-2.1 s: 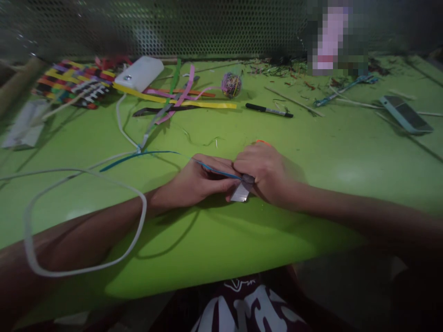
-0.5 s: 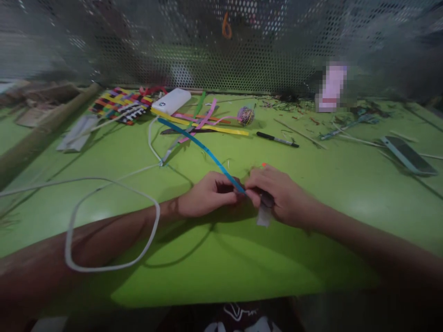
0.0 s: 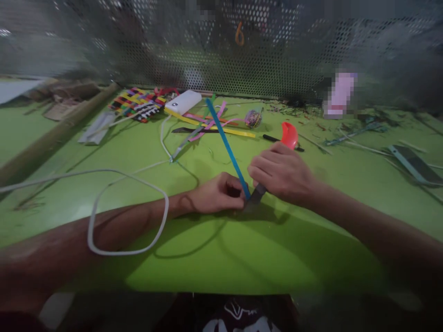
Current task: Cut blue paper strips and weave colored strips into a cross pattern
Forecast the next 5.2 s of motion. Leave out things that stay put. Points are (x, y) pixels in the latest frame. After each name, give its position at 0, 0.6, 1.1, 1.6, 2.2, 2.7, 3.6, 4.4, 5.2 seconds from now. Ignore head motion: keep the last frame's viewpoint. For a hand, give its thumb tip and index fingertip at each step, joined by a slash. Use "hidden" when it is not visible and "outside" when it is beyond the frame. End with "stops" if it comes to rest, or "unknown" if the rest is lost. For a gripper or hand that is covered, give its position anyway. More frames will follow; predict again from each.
blue paper strip: (227, 146) (236, 171) (235, 150) (239, 151) (248, 158) (249, 154) (234, 146) (232, 150) (223, 146)
orange-handled knife: (274, 166) (262, 111) (283, 126) (269, 145) (266, 110) (282, 96) (281, 94) (280, 84) (265, 175)
left hand: (250, 210)/(244, 209) (253, 217)/(244, 215) (255, 210)/(248, 209) (254, 205)/(249, 206) (247, 206)/(241, 206) (247, 199)/(241, 201) (251, 196)/(247, 201) (254, 193)/(250, 198) (252, 181)/(248, 188)
right hand: (251, 168)/(252, 177) (244, 113)/(245, 120) (253, 130)/(250, 134) (237, 152)/(253, 155) (254, 111)/(252, 113) (264, 92)/(262, 95) (259, 105)/(263, 107) (261, 85)/(265, 89) (254, 174)/(258, 179)

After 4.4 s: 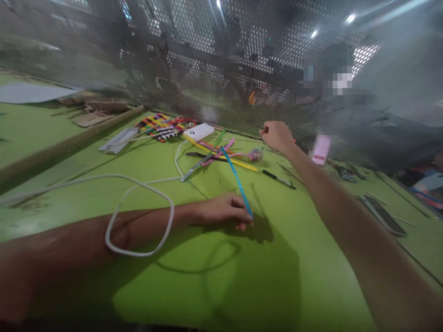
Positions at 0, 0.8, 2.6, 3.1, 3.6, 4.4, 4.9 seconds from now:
blue paper strip: (237, 180) (231, 176) (241, 207) stops
orange-handled knife: (277, 136) (266, 203) (275, 183) stops
woven colored paper strips: (215, 153) (215, 153) (211, 157) (208, 161) stops
left hand: (255, 222)/(250, 226) (254, 211)/(249, 217) unknown
right hand: (263, 133)/(265, 136) (252, 204)/(255, 209) (218, 163)/(213, 150) unknown

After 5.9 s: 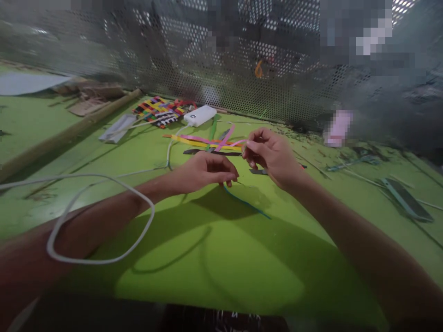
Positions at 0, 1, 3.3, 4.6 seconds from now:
woven colored paper strips: (214, 146) (215, 150) (212, 156) (222, 179)
left hand: (236, 178)/(235, 179) (210, 153)/(210, 154) (203, 161)/(209, 158) (214, 183)/(218, 173)

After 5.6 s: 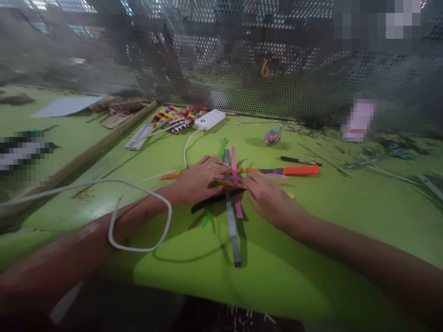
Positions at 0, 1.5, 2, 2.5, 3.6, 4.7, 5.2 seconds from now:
blue paper strip: hidden (250, 191) (241, 187) (240, 189) (245, 187) stops
left hand: (226, 185)/(231, 170) (226, 193)/(239, 188) (224, 193)/(237, 190) (223, 190)/(236, 185) (216, 180)/(223, 176) (226, 193)/(236, 178) (225, 194)/(239, 184)

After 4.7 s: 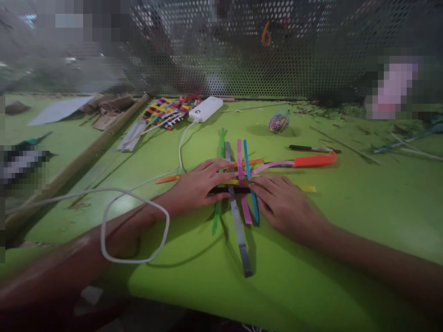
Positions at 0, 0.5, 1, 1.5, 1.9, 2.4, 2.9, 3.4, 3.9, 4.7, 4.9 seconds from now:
left hand: (228, 192)/(239, 175) (227, 192)/(242, 180) (224, 184)/(230, 169) (227, 188)/(237, 174) (229, 189)/(236, 178) (231, 192)/(239, 180) (228, 187)/(236, 179) (224, 185)/(233, 179) stops
right hand: (257, 195)/(248, 184) (258, 196)/(248, 183) (254, 197)/(249, 185) (259, 188)/(252, 179) (249, 156)/(251, 156) (255, 143)/(257, 147) (280, 155)/(299, 170) (295, 156)/(290, 159) (290, 158)/(300, 172) (292, 165)/(291, 164) (292, 166)/(298, 166)

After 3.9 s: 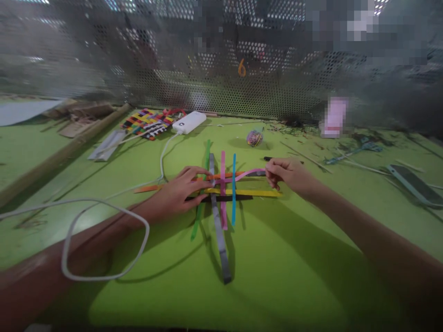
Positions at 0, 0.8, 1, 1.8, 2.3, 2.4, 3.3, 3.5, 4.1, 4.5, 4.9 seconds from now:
left hand: (205, 194)/(214, 187) (205, 194)/(214, 188) (204, 194)/(213, 189) (204, 194)/(213, 188) (205, 195)/(214, 188) (205, 195)/(214, 188) (204, 194)/(214, 188) (204, 194)/(214, 188) (203, 193)/(213, 187) (203, 189)/(211, 185) (202, 182)/(210, 179)
right hand: (263, 167)/(271, 179) (264, 173)/(264, 172) (263, 174)/(269, 173) (260, 180)/(267, 179) (259, 175)/(270, 183) (260, 172)/(275, 184) (252, 185)/(256, 186) (252, 184)/(250, 188) (251, 192)/(263, 192) (182, 277)/(192, 286) outside

